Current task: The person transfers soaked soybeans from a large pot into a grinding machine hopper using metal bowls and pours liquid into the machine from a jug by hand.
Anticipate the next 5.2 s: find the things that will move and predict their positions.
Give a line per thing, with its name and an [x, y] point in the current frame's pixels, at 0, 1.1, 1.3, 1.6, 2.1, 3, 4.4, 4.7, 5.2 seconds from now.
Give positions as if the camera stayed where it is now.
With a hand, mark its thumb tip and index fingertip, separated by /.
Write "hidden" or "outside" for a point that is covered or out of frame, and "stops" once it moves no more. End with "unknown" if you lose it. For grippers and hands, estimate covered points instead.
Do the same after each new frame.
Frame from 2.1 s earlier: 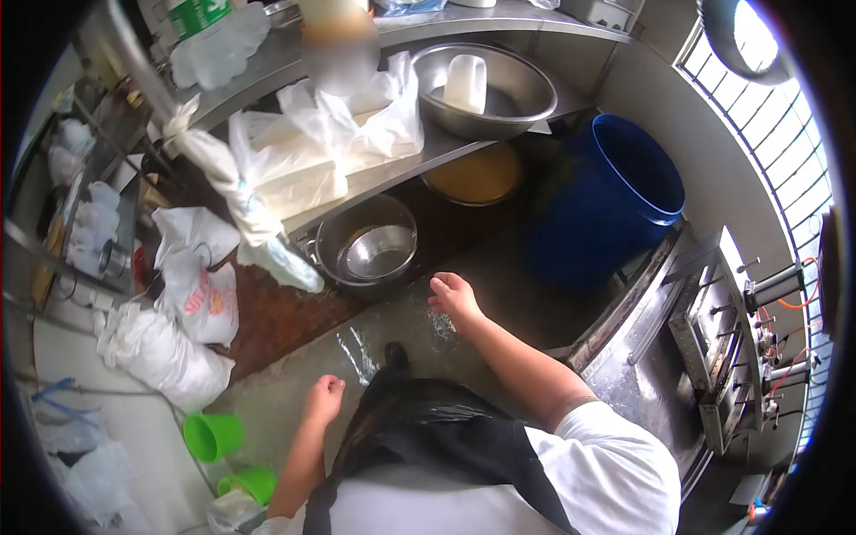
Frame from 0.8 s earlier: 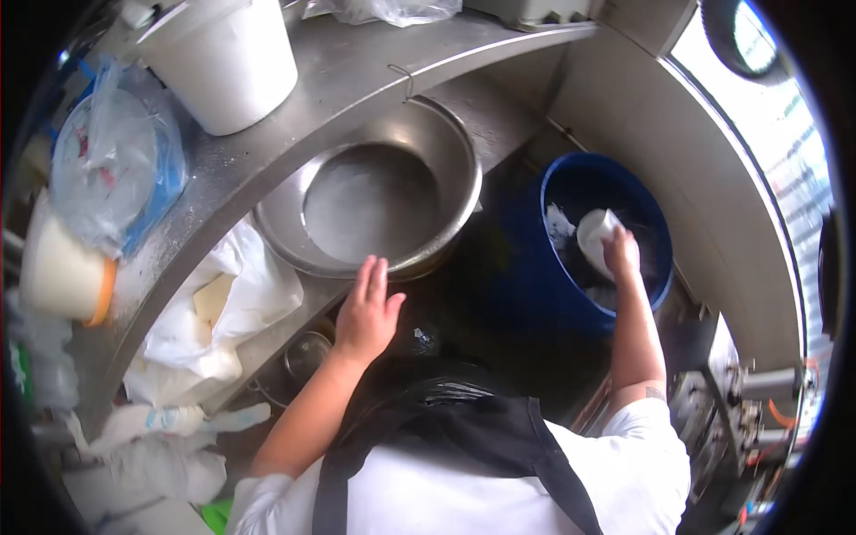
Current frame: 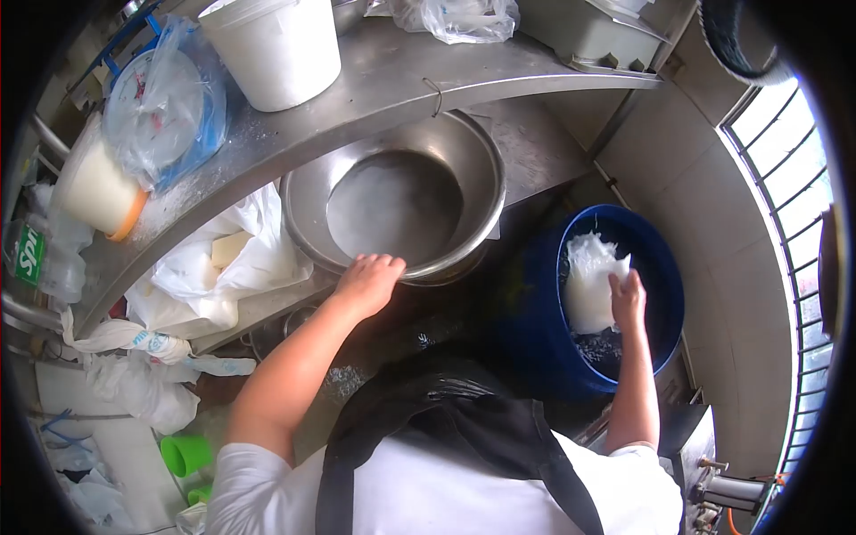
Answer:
white plastic jug: [591, 289] [618, 270] [610, 297] [612, 317] [584, 285] hidden [560, 333] [569, 334] [587, 339]
large stainless steel basin: [393, 195] [384, 165] [384, 168] [387, 179] [387, 189] [456, 391] [407, 186] stops
left hand: [393, 273]/[393, 263] [355, 233]/[364, 230] [367, 234]/[375, 232] [394, 251]/[381, 232] [325, 236]/[313, 233] [401, 378]/[400, 372] [342, 354]/[342, 360] [341, 376]/[340, 380] [349, 444]/[346, 450]
right hand: [613, 273]/[621, 273] [608, 241]/[618, 222] [602, 290]/[610, 275] [575, 301]/[576, 288] [499, 180]/[504, 180] [559, 479]/[572, 458] [534, 313]/[544, 297] [555, 311]/[550, 300] [566, 289]/[561, 295]

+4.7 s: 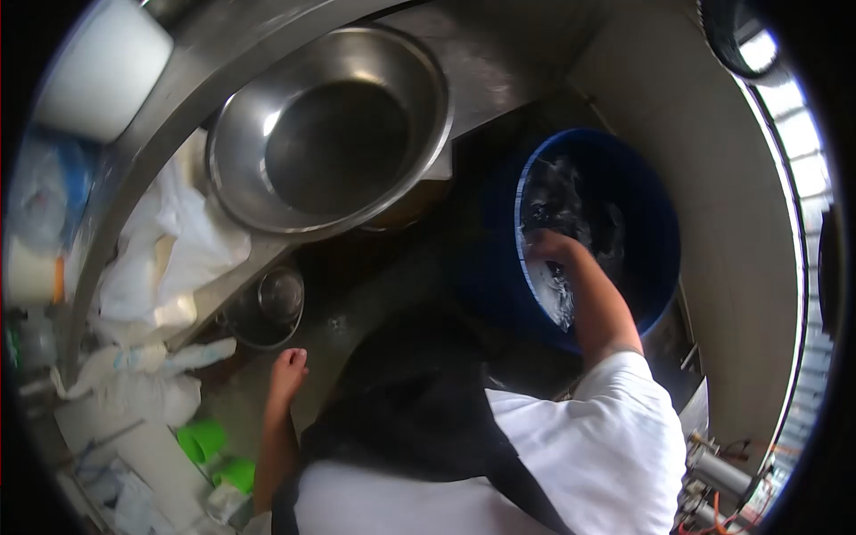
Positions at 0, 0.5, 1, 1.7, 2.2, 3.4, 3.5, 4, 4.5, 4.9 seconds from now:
white plastic jug: [546, 284] [570, 284] [579, 281] [238, 490] [206, 511] outside outside outside outside outside
left hand: [303, 347]/[304, 349] [327, 410]/[327, 415] [328, 411]/[328, 416] [295, 477]/[303, 479] [334, 514]/[349, 518] outside outside outside outside outside
right hand: [530, 253]/[526, 239] [545, 225]/[541, 230] [625, 241]/[646, 238] [228, 467]/[219, 440] [202, 499]/[191, 488] outside outside outside outside outside

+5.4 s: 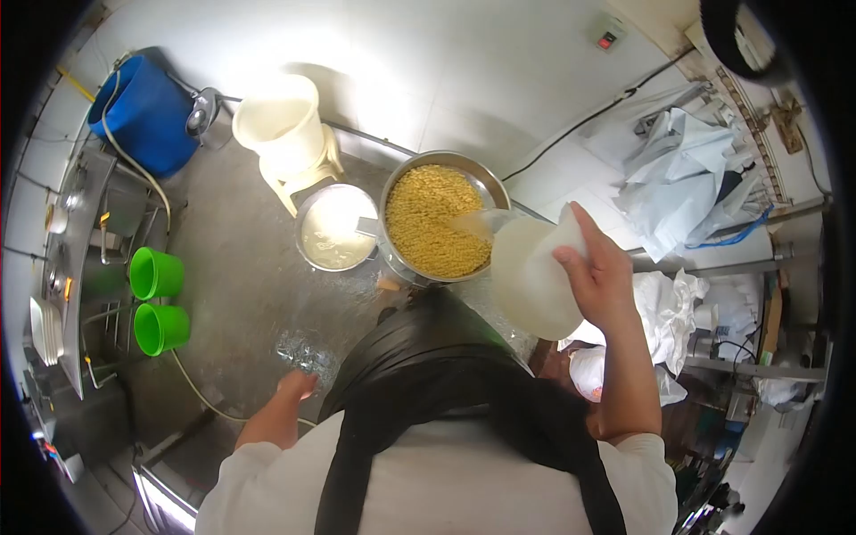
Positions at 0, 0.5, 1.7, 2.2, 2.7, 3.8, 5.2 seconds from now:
white plastic jug: [538, 276] [524, 273] [545, 264] [545, 265] [544, 266] [607, 324] [561, 289]
left hand: [312, 374]/[304, 378] [338, 309]/[329, 315] [332, 343]/[326, 337] [337, 334]/[334, 334] [333, 337]/[326, 335] [392, 221]/[363, 234] [312, 409]/[307, 418]
right hand: [557, 248]/[575, 203] [545, 242]/[564, 194] [561, 231]/[579, 184] [560, 230]/[578, 185] [558, 227]/[574, 187] [603, 335]/[618, 318] [570, 241]/[583, 206]

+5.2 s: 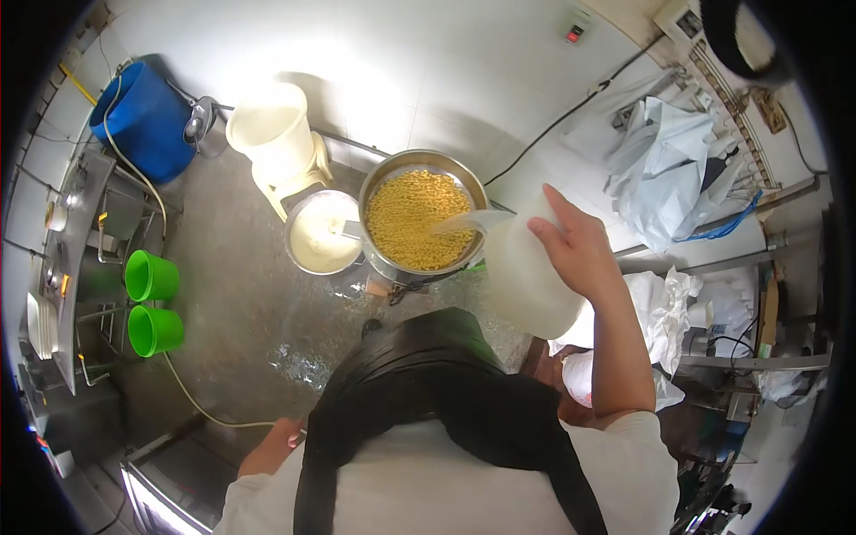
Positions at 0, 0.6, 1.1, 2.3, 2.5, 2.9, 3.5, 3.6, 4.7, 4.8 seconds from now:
white plastic jug: [534, 270] [515, 269] [524, 257] [523, 254] [524, 253] [527, 251] [534, 246] [535, 247] [525, 239] [524, 239]
left hand: [303, 418]/[299, 428] [321, 324]/[321, 328] [312, 387]/[305, 396] [321, 370]/[317, 374] [332, 356]/[329, 357] [331, 356]/[323, 359] [324, 363]/[317, 369] stops
right hand: [537, 220]/[550, 187] [515, 203]/[534, 166] [518, 194]/[534, 159] [510, 189]/[526, 155] [510, 188]/[525, 153] [513, 184]/[525, 152] [513, 177]/[524, 147] [513, 177]/[524, 147] [499, 171]/[512, 142] [496, 171]/[510, 144]

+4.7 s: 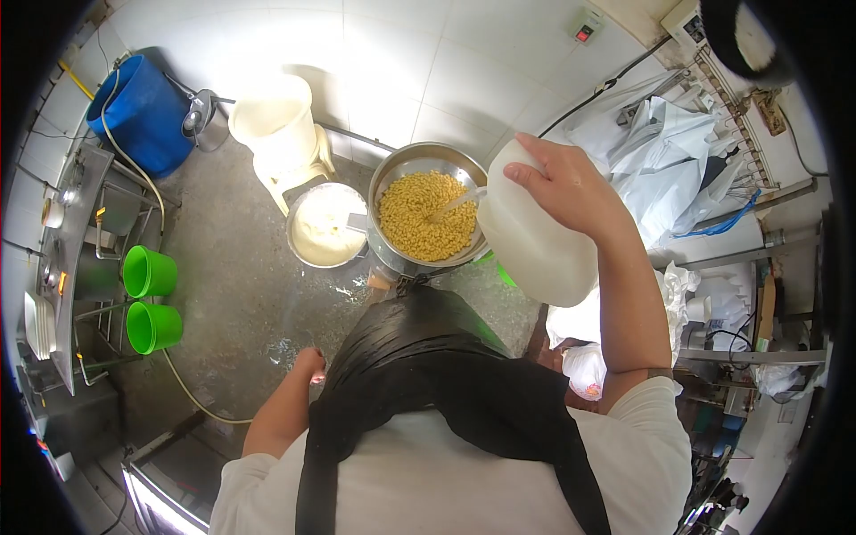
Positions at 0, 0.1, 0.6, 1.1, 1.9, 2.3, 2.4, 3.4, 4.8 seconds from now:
white plastic jug: [536, 230] [535, 230] [533, 231] [533, 233] [533, 236] [523, 240] [517, 245] [469, 232] [534, 305]
left hand: [321, 356]/[322, 357] [323, 357]/[324, 359] [322, 360]/[323, 365] [333, 353]/[325, 357] [423, 281]/[409, 238] [422, 281]/[411, 240] [420, 280]/[411, 241] [414, 282]/[411, 242] [398, 277]/[389, 241]
right hand: [513, 163]/[524, 136] [511, 163]/[522, 138] [511, 161]/[521, 133] [511, 164]/[521, 137] [508, 170]/[519, 140] [488, 183]/[498, 150] [478, 195]/[488, 161] [424, 168]/[443, 145] [538, 309]/[550, 294]

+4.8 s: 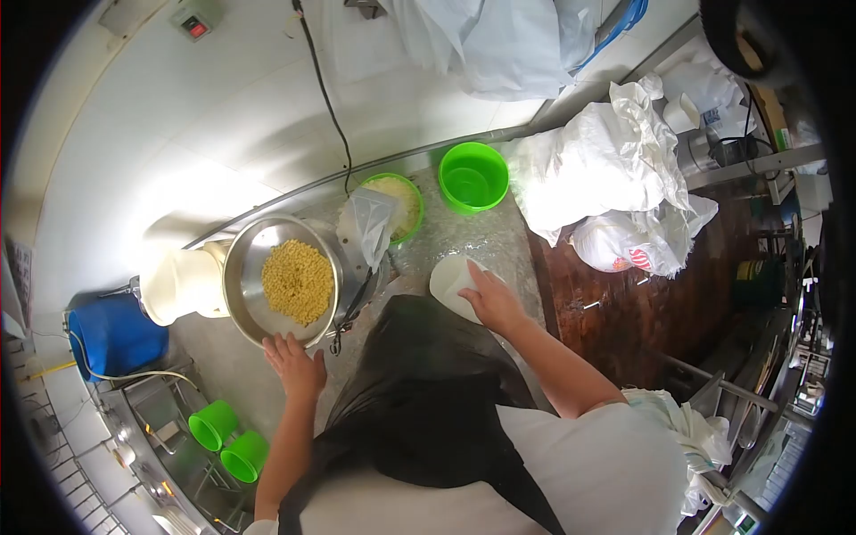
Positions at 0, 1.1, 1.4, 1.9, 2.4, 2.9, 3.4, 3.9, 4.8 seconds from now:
white plastic jug: [459, 285] [429, 273] [359, 337] [344, 361] [354, 332] [363, 346] [350, 313] [359, 324] [335, 338]
left hand: [319, 349]/[289, 329] [326, 344]/[291, 326] [334, 344]/[300, 323] stops
right hand: [464, 288]/[472, 257] [405, 251]/[405, 200] [316, 330]/[298, 278] [293, 348]/[279, 306] [307, 297]/[298, 236] [308, 320]/[296, 262] [281, 294]/[279, 251] [286, 302]/[281, 252] [294, 315]/[278, 254]

